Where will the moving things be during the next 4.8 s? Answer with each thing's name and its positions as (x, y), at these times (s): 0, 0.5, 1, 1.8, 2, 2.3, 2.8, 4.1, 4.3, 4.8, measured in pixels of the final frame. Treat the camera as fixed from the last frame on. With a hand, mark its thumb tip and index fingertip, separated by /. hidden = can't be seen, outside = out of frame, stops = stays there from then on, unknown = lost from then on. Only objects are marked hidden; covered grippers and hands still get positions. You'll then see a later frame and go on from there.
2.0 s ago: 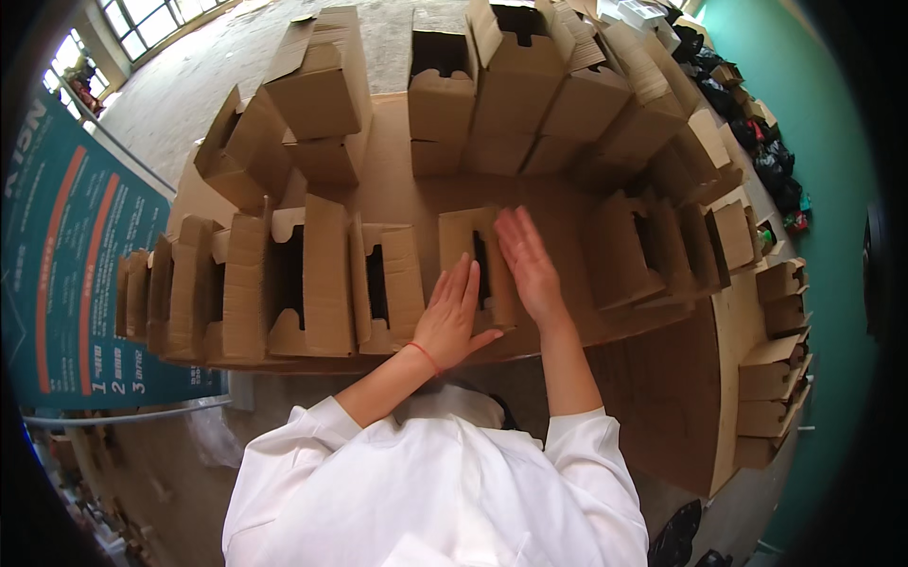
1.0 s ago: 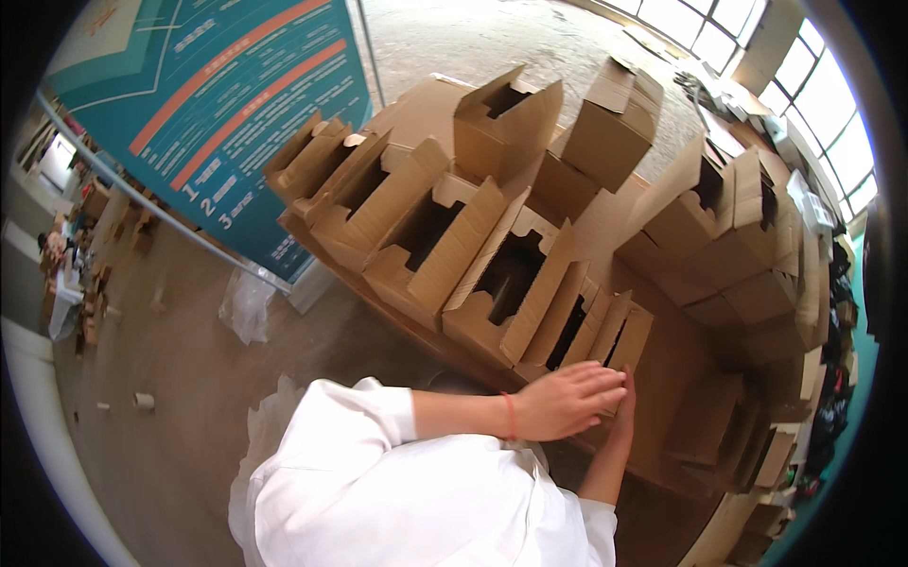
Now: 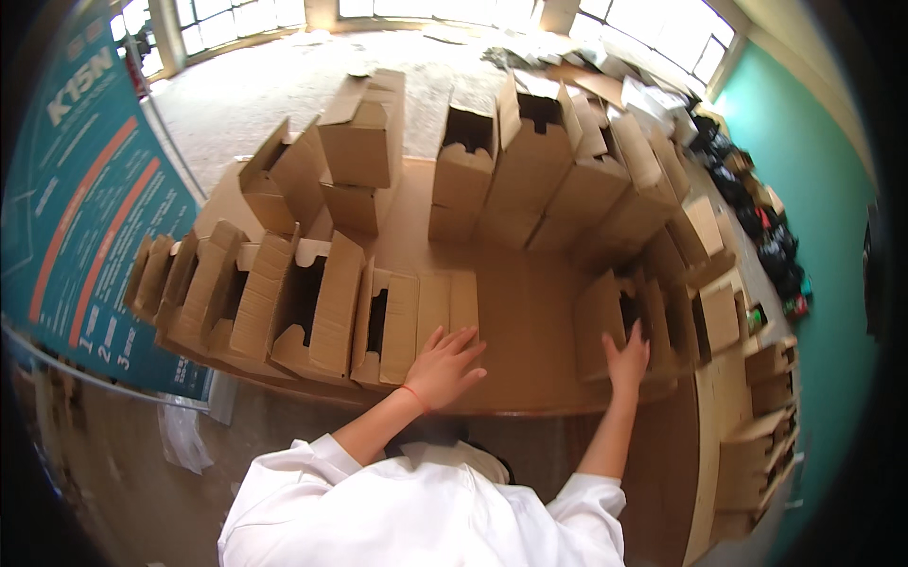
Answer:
small brown cardboard box: (613, 326) (510, 329) (521, 339) (532, 344) (529, 338) stops
clear bottle with green cap: hidden hidden hidden hidden hidden hidden hidden hidden (680, 337) (557, 336)
left hand: (480, 374)/(481, 341) (482, 378)/(481, 329) (481, 361)/(486, 336) (512, 399)/(503, 355) (512, 398)/(499, 357) (513, 396)/(496, 360) (508, 398)/(494, 365) (509, 392)/(492, 363) (506, 392)/(492, 365) (507, 391)/(494, 331)
right hand: (612, 336)/(631, 319) (477, 376)/(481, 371) (502, 392)/(509, 373) (521, 330)/(522, 292) (527, 322)/(527, 281) (536, 321)/(534, 284) (674, 343)/(671, 337) (655, 341)/(662, 330) (684, 324)/(697, 323) (560, 340)/(580, 322)

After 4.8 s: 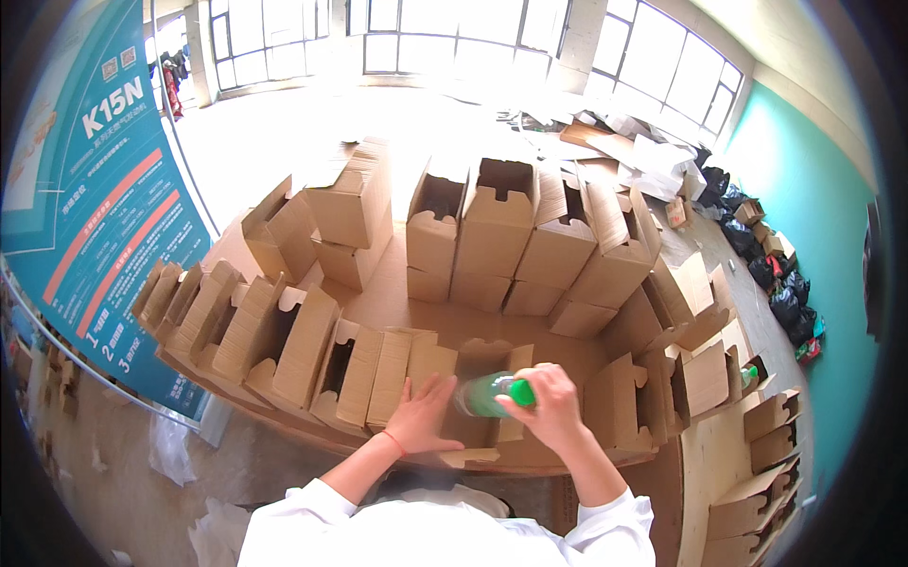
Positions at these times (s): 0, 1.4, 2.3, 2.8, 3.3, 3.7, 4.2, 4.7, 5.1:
small brown cardboard box: (480, 401) (485, 392) (455, 382) (460, 382) (454, 385) stops
small brown cardboard box: (621, 407) (621, 407) (621, 407) (591, 404) (522, 398) (515, 406) (507, 401) stops
left hand: (459, 445)/(452, 388) (472, 432)/(477, 382) (491, 422)/(487, 386) (489, 421)/(488, 391) (470, 399)/(482, 372) (482, 408)/(494, 390) (513, 456)/(504, 437) (504, 458)/(488, 443) (497, 459)/(482, 444)
right hand: (499, 400)/(520, 384) (501, 368)/(502, 362) (479, 409)/(490, 390) (558, 424)/(565, 430) (491, 431)/(502, 419) (502, 468)/(503, 466) (517, 405)/(521, 397) (518, 351)/(519, 322) (653, 362)/(655, 355)

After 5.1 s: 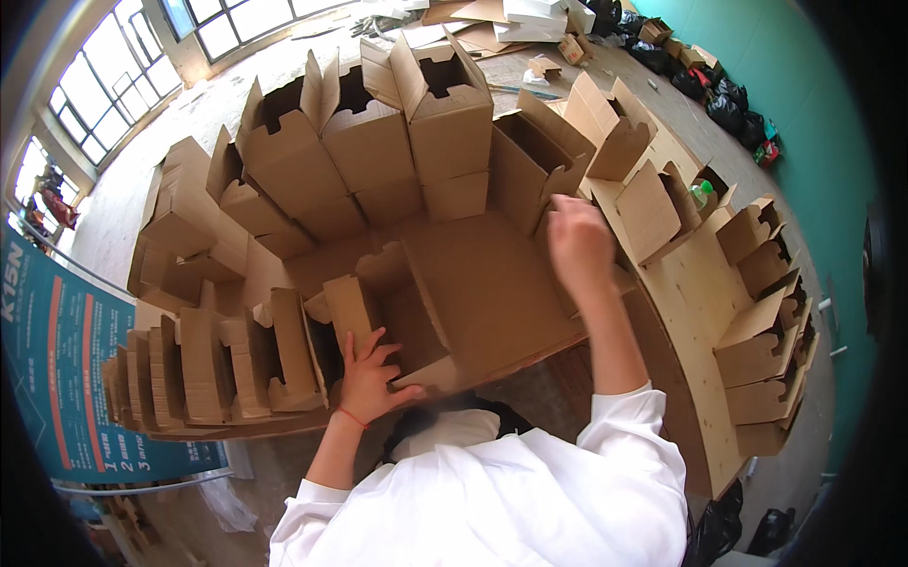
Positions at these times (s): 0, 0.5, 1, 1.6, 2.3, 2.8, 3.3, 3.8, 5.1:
small brown cardboard box: (582, 255) (584, 251) (586, 252) (578, 256) (544, 281) (544, 281) (544, 281) (544, 281) (496, 282)
clear bottle with green cap: hidden hidden hidden hidden (446, 272) (402, 315) (400, 313) hidden hidden
left hand: (417, 392)/(397, 381) (423, 390)/(399, 380) (423, 389)/(401, 379) (426, 388)/(402, 379) (423, 391)/(400, 380) (421, 392)/(409, 370) (417, 373)/(406, 347) (431, 347)/(381, 301) (450, 355)/(423, 309)
right hand: (548, 220)/(551, 209) (576, 277)/(586, 271) (581, 272)/(590, 276) (601, 255)/(603, 253) (513, 268)/(518, 240) (417, 367)/(415, 355) (395, 273)/(387, 257) (392, 274)/(381, 254) (494, 311)/(502, 310)

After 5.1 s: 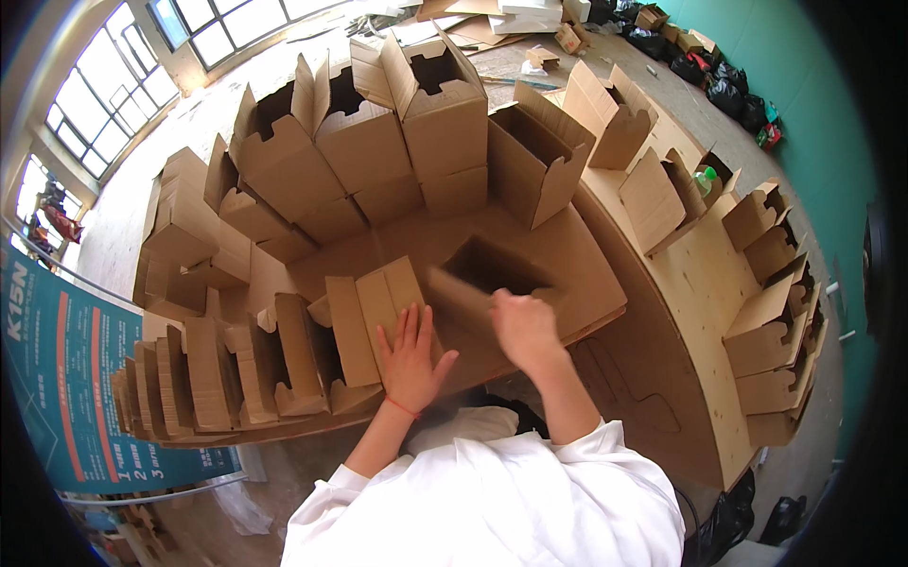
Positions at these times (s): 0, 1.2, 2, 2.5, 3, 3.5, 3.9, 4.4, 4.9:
small brown cardboard box: (394, 312) (411, 321) (411, 321) (411, 321) (411, 321) (411, 321) (411, 321) (411, 321) (393, 333)
small brown cardboard box: (494, 283) (531, 304) (673, 224) (638, 239) (638, 241) (647, 262) (643, 259) (631, 259) (604, 272)
left hand: (454, 354)/(426, 309) (445, 347)/(404, 309) (557, 276)/(556, 247) (570, 280)/(548, 246) (577, 263)/(576, 219) (549, 237)/(547, 234) (551, 234)/(551, 231) (544, 240)/(535, 217) (407, 355)/(400, 344)
right hand: (497, 309)/(506, 307) (493, 325)/(502, 279) (640, 266)/(634, 224) (619, 259)/(622, 244) (610, 268)/(609, 261) (608, 293)/(608, 282) (616, 319)/(616, 283) (595, 334)/(603, 288) (597, 332)/(603, 294)

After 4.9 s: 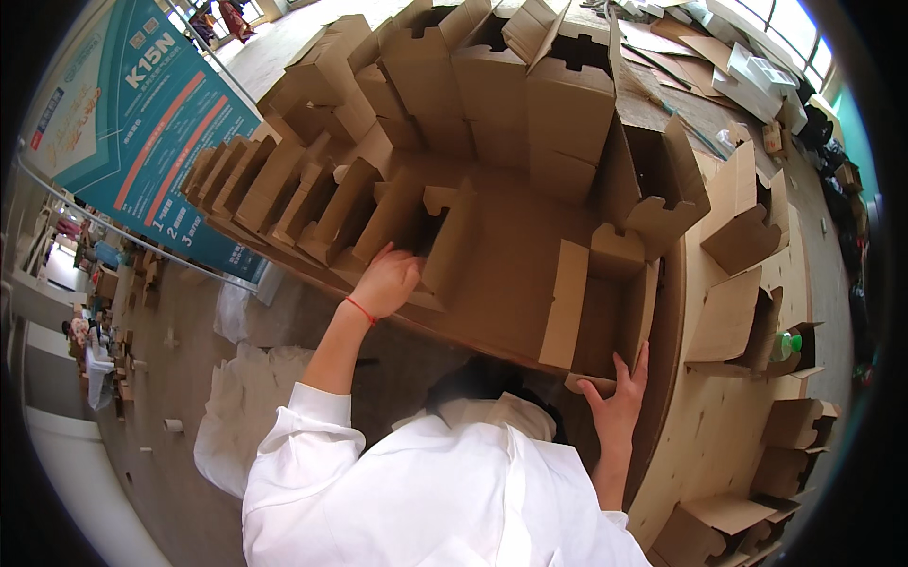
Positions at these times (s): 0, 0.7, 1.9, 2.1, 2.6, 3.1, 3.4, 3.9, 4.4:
small brown cardboard box: (418, 241) (417, 241) (558, 203) (558, 203) (558, 203) (558, 203) (516, 195) (474, 231) (474, 231)
clear bottle with green cap: hidden hidden (476, 263) (437, 237) (605, 331) (606, 334) (606, 334) (606, 334) (612, 329)
left hand: (416, 266)/(420, 256) (432, 280)/(432, 268) (454, 265)/(464, 234) (413, 248)/(426, 222) (609, 334)/(587, 301) (545, 279)/(544, 258) (466, 210)/(451, 212) (500, 226)/(506, 191) (593, 381)/(626, 347)

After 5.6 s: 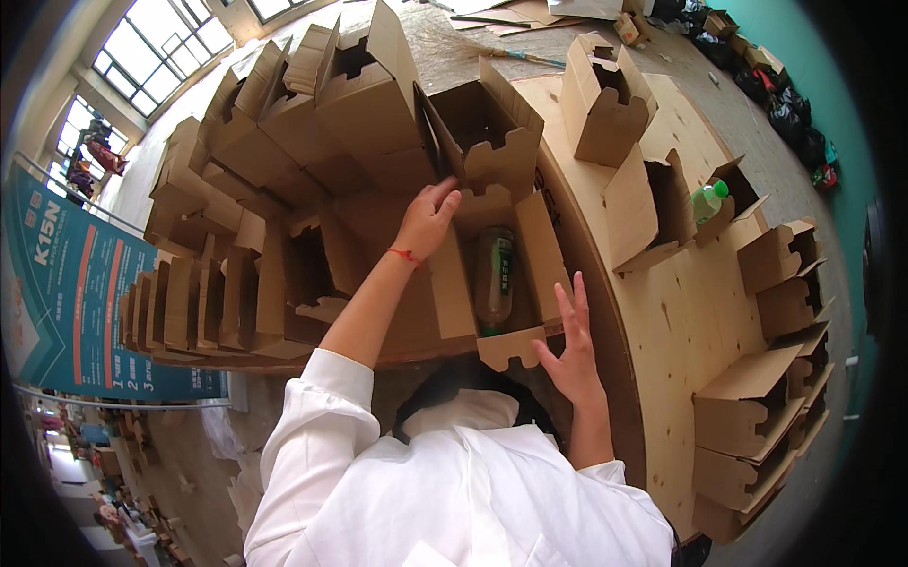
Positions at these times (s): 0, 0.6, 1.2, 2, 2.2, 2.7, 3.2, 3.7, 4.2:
small brown cardboard box: (321, 266) (321, 266) (321, 266) (321, 266) (321, 266) (411, 266) (453, 259) (453, 258) (446, 262)
small brown cardboard box: (497, 276) (492, 273) (500, 271) (543, 248) (545, 247) (532, 244) stops
left hand: (460, 197)/(456, 188) (476, 237)/(474, 234) (496, 268)/(484, 232) (531, 247)/(503, 222) (417, 268)/(381, 223) (466, 330)/(460, 331) (304, 303)/(286, 282) (298, 302)/(299, 300) (304, 313)/(298, 293)
right hand: (546, 337)/(560, 284) (511, 317)/(554, 261) (497, 319)/(511, 277) (554, 278)/(563, 257) (562, 277)/(568, 256) (441, 298)/(465, 244) (520, 268)/(511, 248) (522, 268)/(513, 246) (509, 267)/(502, 247)

